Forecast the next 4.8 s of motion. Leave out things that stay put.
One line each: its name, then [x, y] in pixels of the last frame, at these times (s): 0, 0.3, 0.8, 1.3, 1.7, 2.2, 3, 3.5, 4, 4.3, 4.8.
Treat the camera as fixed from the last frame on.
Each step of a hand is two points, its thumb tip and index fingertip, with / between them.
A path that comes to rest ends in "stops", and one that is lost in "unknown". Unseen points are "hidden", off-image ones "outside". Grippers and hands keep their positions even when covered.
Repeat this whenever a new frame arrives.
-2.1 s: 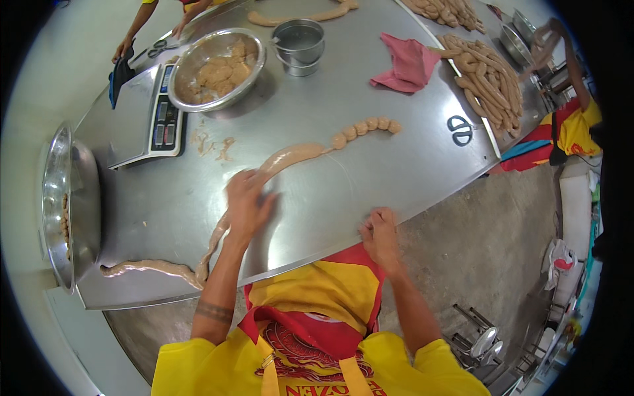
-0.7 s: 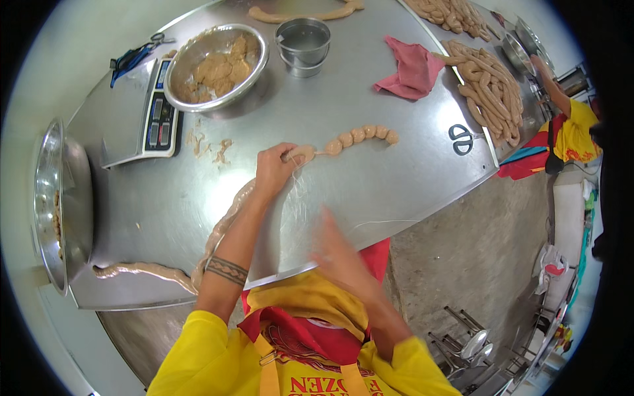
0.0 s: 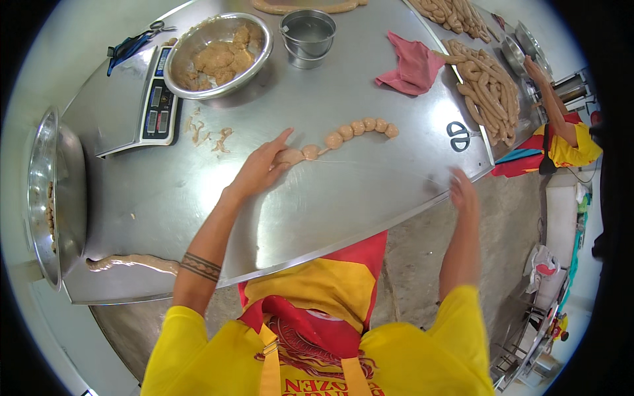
long stuffed sausage casing: [163, 264] [179, 271] [155, 263] [170, 268] [163, 266] [172, 268] [160, 264] [173, 269] [164, 266] [161, 265] [175, 269]
chain of tied sausage balls: [347, 132] [343, 133] [343, 136] [340, 135] [328, 143] [327, 145] [324, 149] [322, 152] [317, 150] [315, 153] [299, 160]
thin white string: [347, 162] [343, 185] [336, 224] [340, 238] [344, 254] [333, 170] hidden hidden hidden hidden [339, 219]
left hand: [288, 166]/[295, 133] [286, 161]/[282, 138] [285, 173]/[296, 167] [276, 170]/[267, 140] [279, 173]/[284, 164] [265, 182]/[254, 147] [258, 188]/[273, 179] [251, 189]/[234, 164] [249, 190]/[256, 179] [243, 197]/[246, 174] [233, 193]/[224, 182]
right hand: [448, 177]/[454, 172] [288, 187]/[288, 165] [427, 329]/[425, 328] [302, 159]/[305, 148] [423, 350]/[420, 352] [388, 150]/[395, 140] [447, 299]/[450, 292] [281, 176]/[282, 161] [429, 340]/[429, 340] [477, 230]/[478, 220] [282, 279]/[275, 246]

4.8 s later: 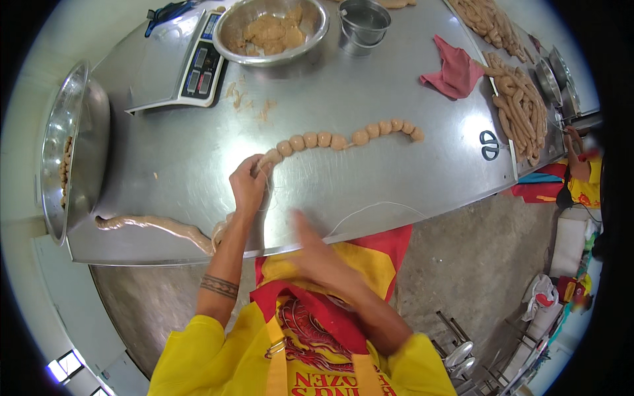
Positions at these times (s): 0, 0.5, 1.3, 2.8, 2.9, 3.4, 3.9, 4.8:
long stuffed sausage casing: [193, 235] [175, 228] [181, 228] [183, 230] [184, 231] [184, 231] [184, 231] [175, 227]
chain of tied sausage balls: [339, 142] [343, 146] [343, 140] [329, 150] [329, 149] [332, 167] [332, 164] [323, 136]
thin white string: [371, 205] [369, 208] [367, 211] hidden hidden [387, 160] [388, 186] [412, 258]
left hand: [267, 165]/[260, 153] [277, 176]/[279, 171] [270, 168]/[268, 157] [259, 174]/[280, 187] [247, 177]/[278, 194] [271, 219]/[271, 223] [267, 211]/[273, 220] [249, 150]/[245, 156]
right hand: [305, 259]/[304, 223] [467, 295]/[468, 296] [485, 284]/[495, 272] [302, 261]/[280, 253] [274, 230]/[248, 218] [546, 97]/[537, 72] [568, 158]/[566, 136] [457, 313]/[456, 309]

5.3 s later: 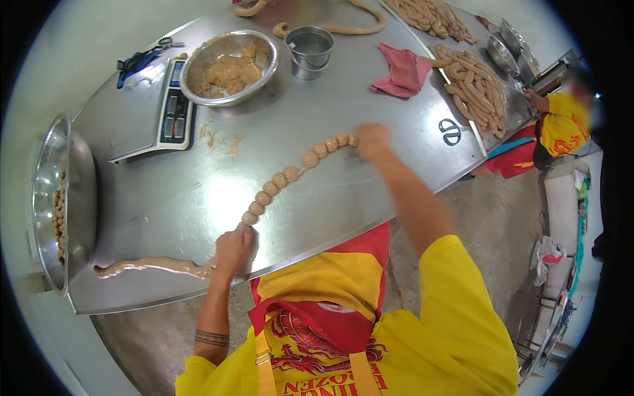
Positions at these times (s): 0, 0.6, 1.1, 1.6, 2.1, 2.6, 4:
chain of tied sausage balls: [295, 171] [290, 173] [290, 176] [295, 181] [301, 182] [300, 158] [293, 165]
thin white string: [412, 279] [423, 307] [324, 204] [452, 255] [387, 244] [295, 223] [316, 196]
left hand: [248, 229]/[244, 230] [232, 203]/[228, 207] [242, 232]/[239, 232] [240, 220]/[240, 224] [248, 204]/[247, 207] [239, 216]/[237, 205] [229, 224]/[214, 194]
right hand: [361, 157]/[364, 148] [452, 304]/[451, 303] [356, 157]/[360, 152] [465, 282]/[462, 276] [347, 219]/[340, 205] [268, 165]/[255, 150] [338, 153]/[340, 149]

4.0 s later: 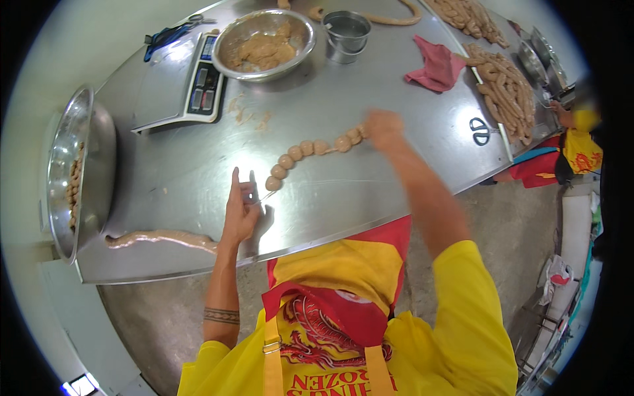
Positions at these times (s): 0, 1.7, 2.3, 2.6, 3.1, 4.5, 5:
long stuffed sausage casing: [188, 239] [193, 244] [192, 238] [177, 236] [174, 235] [174, 243] [187, 214]
chain of tied sausage balls: [322, 148] [324, 156] [74, 186] stops
black-handled scissors: [480, 131] [480, 131] [479, 130] [465, 131] [285, 233] [481, 131] [481, 131]
thin white string: [342, 181] [329, 228] hidden hidden hidden [310, 216] [334, 225]
left hand: [251, 201]/[238, 170] [253, 213]/[250, 205] [265, 204]/[256, 196] [258, 216]/[252, 211] [257, 224]/[253, 225] [169, 204]/[154, 187] [258, 176]/[242, 172]
right hand: [368, 139]/[370, 136] [459, 267]/[455, 262] [475, 130]/[483, 141] [467, 145]/[468, 148] [301, 228]/[297, 255] [294, 181]/[292, 167] [331, 202]/[334, 197]

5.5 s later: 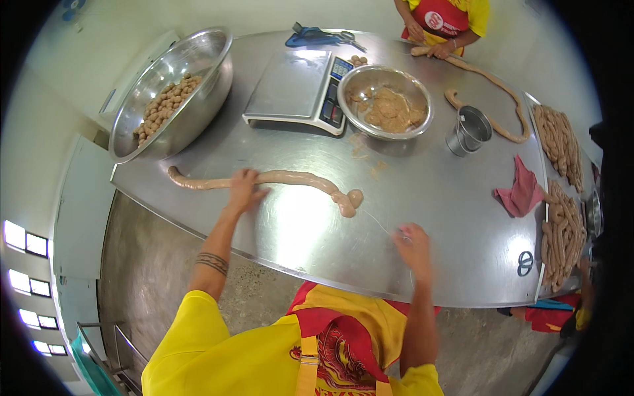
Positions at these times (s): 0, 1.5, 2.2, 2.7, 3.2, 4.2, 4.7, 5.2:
long stuffed sausage casing: [282, 177] [359, 179] [371, 183] [362, 180] [357, 178] [352, 180] [350, 182] [341, 179]
thin white string: [381, 226] [410, 268] [408, 272] [407, 275] [407, 275] [388, 280] [394, 279] [396, 277]
left hand: [268, 191]/[259, 174] [342, 183]/[334, 174] [396, 278]/[404, 276] [404, 239]/[399, 242] [385, 250]/[376, 250] [371, 263]/[367, 269] [373, 254]/[368, 258] [286, 202]/[277, 199]
right hand: [385, 235]/[397, 224] [421, 233]/[424, 232] [440, 298]/[433, 296] [416, 301]/[416, 294] [437, 311]/[433, 301] [401, 304]/[397, 298] [422, 301]/[418, 299] [417, 272]/[424, 271]

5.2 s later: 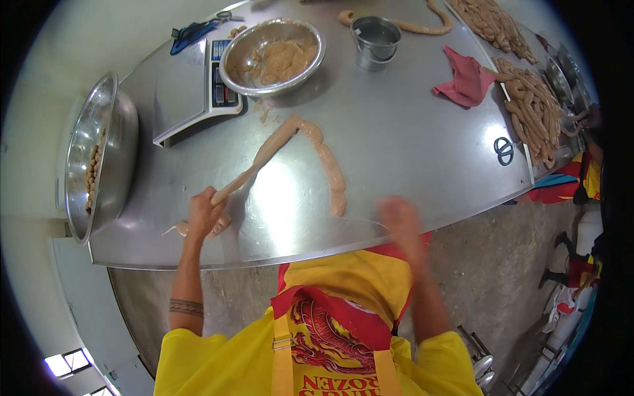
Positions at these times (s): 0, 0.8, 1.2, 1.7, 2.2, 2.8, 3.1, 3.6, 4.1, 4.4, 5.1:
long stuffed sausage casing: [267, 151] [311, 171] [343, 160] [294, 176] [294, 176] [311, 174] [313, 173] [306, 183] [311, 177] [314, 172] [321, 175]
thin white string: [367, 221] [448, 171] [448, 183] [447, 198] stops
left hand: [224, 200]/[215, 201] [250, 255]/[246, 239] [330, 174]/[337, 156] [299, 133]/[296, 115] [247, 151]/[245, 137] [291, 201]/[279, 179] [308, 191]/[290, 166] [312, 195]/[293, 172] [308, 195]/[295, 173] [300, 194]/[297, 193] [307, 194]/[307, 185]
right hand: [385, 207]/[394, 202] [457, 171]/[455, 165] [428, 157]/[429, 147] [370, 33]/[376, 38] [365, 35]/[374, 41] [400, 172]/[405, 153] [394, 80]/[392, 70] [376, 46]/[374, 47] [479, 79]/[481, 76] [311, 188]/[308, 177] [292, 181]/[297, 156]

